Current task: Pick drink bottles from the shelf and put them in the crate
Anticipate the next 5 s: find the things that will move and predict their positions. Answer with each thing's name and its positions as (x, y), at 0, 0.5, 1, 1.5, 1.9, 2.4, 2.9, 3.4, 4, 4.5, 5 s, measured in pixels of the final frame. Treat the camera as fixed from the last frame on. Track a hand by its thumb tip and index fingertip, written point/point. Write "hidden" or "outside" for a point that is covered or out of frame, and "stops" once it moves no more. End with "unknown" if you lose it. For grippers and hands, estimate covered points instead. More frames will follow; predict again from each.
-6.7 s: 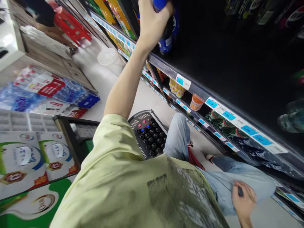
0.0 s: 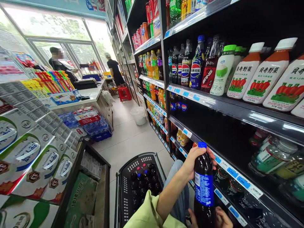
left hand: (205, 149)/(210, 153) (208, 148)/(209, 152) (206, 149)/(208, 152) (205, 149)/(206, 155) (210, 154)/(211, 160) (206, 151)/(207, 157) (208, 152)/(205, 155) stops

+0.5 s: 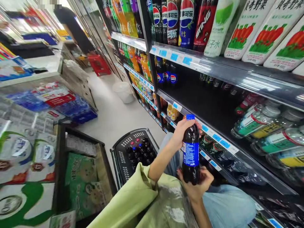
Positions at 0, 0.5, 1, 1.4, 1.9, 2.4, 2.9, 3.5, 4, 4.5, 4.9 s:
left hand: (196, 120)/(197, 124) (193, 121)/(195, 124) (193, 121)/(193, 127) (197, 125)/(198, 131) (193, 123)/(194, 128) (195, 123)/(192, 127) (196, 124)/(192, 125) (196, 124)/(192, 124) (196, 125)/(193, 124) (196, 125)/(192, 125) (192, 126)/(189, 126)
right hand: (181, 169)/(200, 171) (202, 186)/(180, 174) (204, 168)/(181, 171) (201, 167)/(182, 170) (185, 175)/(185, 159) (197, 170)/(181, 166) (198, 163)/(183, 166) (192, 166)/(183, 167) (191, 168)/(184, 168) (191, 169)/(187, 166) (199, 163)/(183, 162)

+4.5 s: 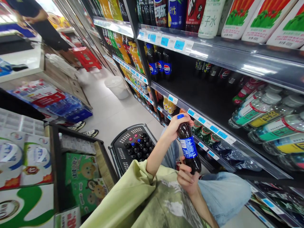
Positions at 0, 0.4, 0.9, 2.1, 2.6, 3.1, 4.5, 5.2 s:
Pepsi bottle with blue cap: (188, 146) (186, 146) (186, 145) (184, 147) (184, 152) (184, 153) (171, 155) (142, 151)
left hand: (192, 118)/(188, 118) (188, 120)/(185, 119) (188, 120)/(186, 119) (189, 122)/(186, 121) (190, 125)/(187, 125) (181, 119)/(187, 124) (169, 139)/(164, 142) (144, 144)/(141, 147)
right hand: (189, 162)/(185, 160) (197, 156)/(181, 156) (197, 156)/(184, 156) (178, 162)/(190, 155) unknown

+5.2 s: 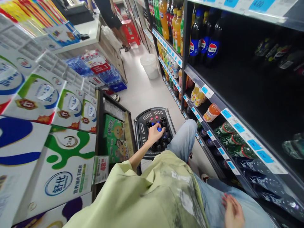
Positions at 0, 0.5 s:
Pepsi bottle with blue cap: (159, 134) (155, 146)
left hand: (163, 128)/(159, 129) (157, 142)/(155, 143)
right hand: (228, 196)/(229, 197) (222, 192)/(223, 193)

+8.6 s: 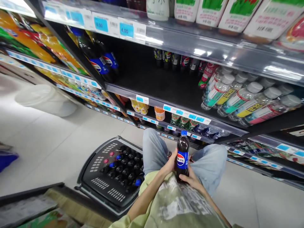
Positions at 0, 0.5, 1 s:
left hand: (178, 146)/(189, 156) (177, 147)/(184, 151) (181, 150)/(184, 151)
right hand: (179, 174)/(180, 167) (180, 168)/(182, 167) (186, 161)/(182, 167)

